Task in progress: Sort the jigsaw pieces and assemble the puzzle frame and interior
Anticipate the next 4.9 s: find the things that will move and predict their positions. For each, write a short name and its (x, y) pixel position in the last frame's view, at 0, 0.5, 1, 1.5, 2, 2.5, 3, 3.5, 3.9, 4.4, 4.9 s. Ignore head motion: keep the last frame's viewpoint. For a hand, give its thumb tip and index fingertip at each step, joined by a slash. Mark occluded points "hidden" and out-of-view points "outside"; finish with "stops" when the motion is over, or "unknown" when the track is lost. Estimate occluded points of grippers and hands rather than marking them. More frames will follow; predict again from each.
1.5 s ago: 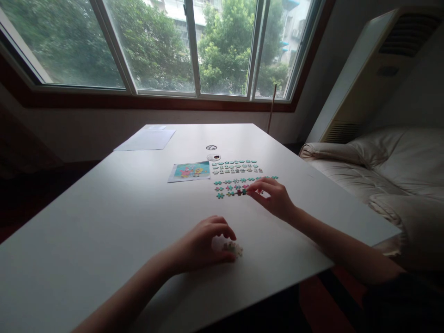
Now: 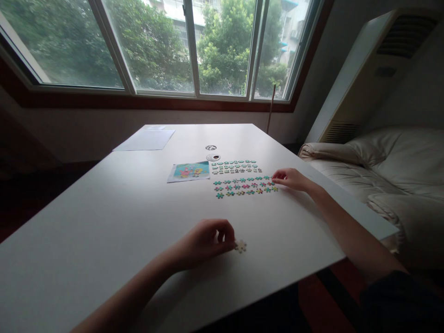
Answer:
green patterned jigsaw edge piece: (230, 241) (226, 212) (226, 211) (227, 211) (227, 211) (245, 185) (253, 171) (267, 170) stops
teal and pink jigsaw piece: hidden (229, 242) (229, 242) (229, 242) (229, 242) (229, 242) (229, 242) (235, 239) (232, 235) (227, 223) (225, 212)
left hand: (233, 244)/(230, 246) (227, 210)/(224, 209) (228, 215)/(225, 209) (227, 212)/(222, 214) (230, 215)/(222, 220) (231, 246)/(231, 238) (227, 246)/(231, 240) (230, 240)/(233, 238) (227, 233)/(231, 236) (222, 221)/(221, 227) (222, 210)/(220, 218)
right hand: (272, 181)/(273, 181) (232, 220)/(235, 216) (233, 211)/(232, 211) (231, 216)/(233, 213) (235, 212)/(232, 212) (252, 187)/(250, 188) (258, 174)/(257, 173) (270, 170)/(270, 170) (268, 172)/(265, 171) (257, 179)/(253, 179) (230, 211)/(230, 209)

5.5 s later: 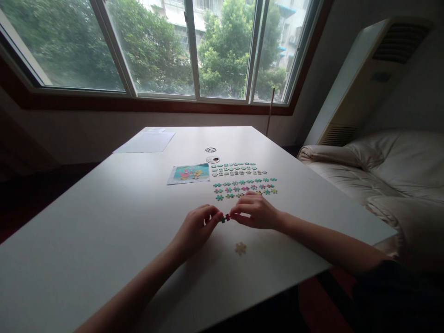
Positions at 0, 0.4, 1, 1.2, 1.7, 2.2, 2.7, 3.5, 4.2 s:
teal and pink jigsaw piece: (225, 218) (242, 186) (254, 184) (273, 180) (280, 185) stops
pink jigsaw piece: (241, 249) (241, 249) (232, 244) (230, 241) (226, 234) (226, 232) (225, 224) (229, 221) (245, 191)
left hand: (222, 214)/(221, 221) (227, 233)/(231, 235) (228, 246)/(235, 243) (225, 241)/(227, 242) (223, 236)/(223, 236) (222, 236)/(224, 235) (222, 223)/(222, 229) (229, 220)/(228, 227) (220, 223)/(221, 229)
right hand: (233, 216)/(232, 217) (248, 187)/(248, 188) (259, 185)/(258, 186) (274, 181)/(274, 181) (284, 186)/(283, 186) (281, 185)/(279, 185) (249, 205)/(247, 207) (236, 219)/(234, 221) (252, 192)/(250, 193)

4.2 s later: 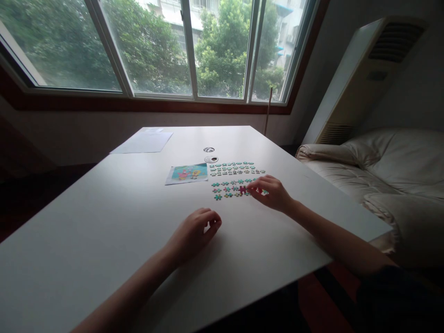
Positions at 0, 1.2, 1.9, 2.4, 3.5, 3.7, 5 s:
pink jigsaw piece: (243, 190) (285, 184) (284, 183) hidden (284, 184) stops
cartoon reference picture sheet: (187, 174) (187, 174) (187, 174) (184, 177) (179, 196) stops
left hand: (218, 222)/(219, 228) (206, 213)/(207, 218) (187, 194)/(183, 184) (186, 196)/(183, 188) (202, 222)/(185, 209) (203, 220)/(186, 205) (205, 220)/(193, 202)
right hand: (250, 191)/(248, 191) (288, 184)/(289, 185) (284, 183)/(284, 183) (265, 187)/(267, 189) (285, 176)/(287, 177) (285, 177)/(287, 178) (266, 176)/(266, 176)

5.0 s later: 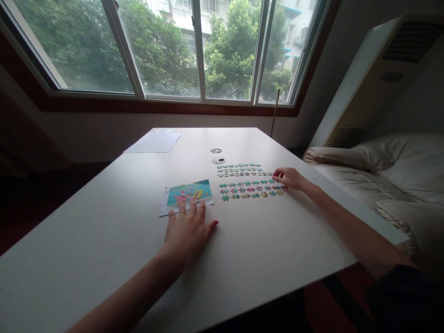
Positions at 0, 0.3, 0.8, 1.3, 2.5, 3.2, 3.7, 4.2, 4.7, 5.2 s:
light green jigsaw corner piece: (232, 175) (232, 175) (232, 175) (231, 174) (247, 218) stops
light green jigsaw corner piece: (259, 174) (259, 174) (259, 174) (259, 174) (259, 174) (259, 174) (259, 174) (259, 173) (235, 213) (236, 222)
left hand: (213, 220)/(201, 202) (214, 223)/(211, 208) (213, 231)/(219, 219) (212, 231)/(219, 219) (216, 231)/(221, 218) (214, 231)/(221, 219) (214, 231)/(220, 219) (214, 231)/(220, 219) (215, 231)/(221, 219) (218, 232)/(223, 220)
right hand: (273, 178)/(273, 179) (247, 177)/(249, 180) (231, 175)/(232, 173) (232, 176)/(231, 172) (248, 219)/(246, 217) (262, 176)/(261, 175) (259, 175)/(259, 173) (258, 174)/(259, 172) (235, 219)/(236, 213) (248, 220)/(248, 217)

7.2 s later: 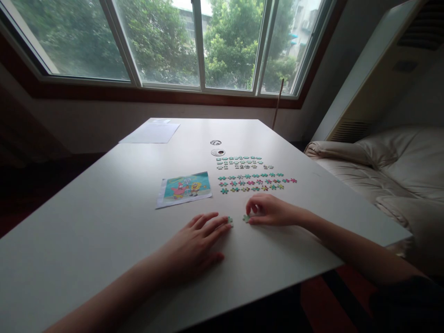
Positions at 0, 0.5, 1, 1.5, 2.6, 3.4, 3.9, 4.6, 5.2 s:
turquoise jigsaw corner piece: (236, 158) (236, 158) (236, 158) (236, 158) (236, 157) (239, 205) stops
left hand: (222, 255)/(233, 229) (223, 259)/(235, 234) (221, 250)/(233, 231) (208, 222)/(215, 216) (207, 221)/(215, 215) (207, 221)/(214, 216) (206, 223)/(214, 216) (206, 224)/(214, 215) (198, 215)/(198, 199)
right hand: (250, 223)/(250, 216) (253, 228)/(252, 219) (253, 221)/(253, 214) (245, 161)/(244, 161) (236, 159)/(234, 156) (236, 200)/(236, 197) (219, 164)/(219, 161) stops

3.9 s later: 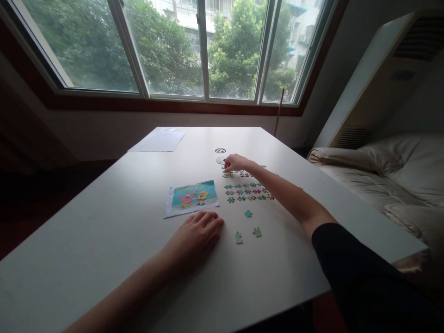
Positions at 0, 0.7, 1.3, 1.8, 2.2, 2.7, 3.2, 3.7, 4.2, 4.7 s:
teal green jigsaw corner piece: (226, 171) (225, 171) (225, 170) (223, 181) (227, 217) (229, 216) (230, 216) (232, 216) stops
left hand: (217, 233)/(224, 226) (217, 234)/(224, 225) (209, 225)/(208, 209) (209, 225)/(208, 209) (209, 226)/(209, 210) (225, 233)/(227, 215) (227, 233)/(235, 224) stops
right hand: (226, 173)/(226, 170) (226, 174)/(227, 172) (226, 175)/(227, 172) (223, 183)/(222, 181) (228, 216)/(226, 212) (252, 218)/(250, 211) (258, 212)/(250, 213) (259, 213)/(251, 214) (259, 216)/(254, 213) (258, 216)/(255, 212)

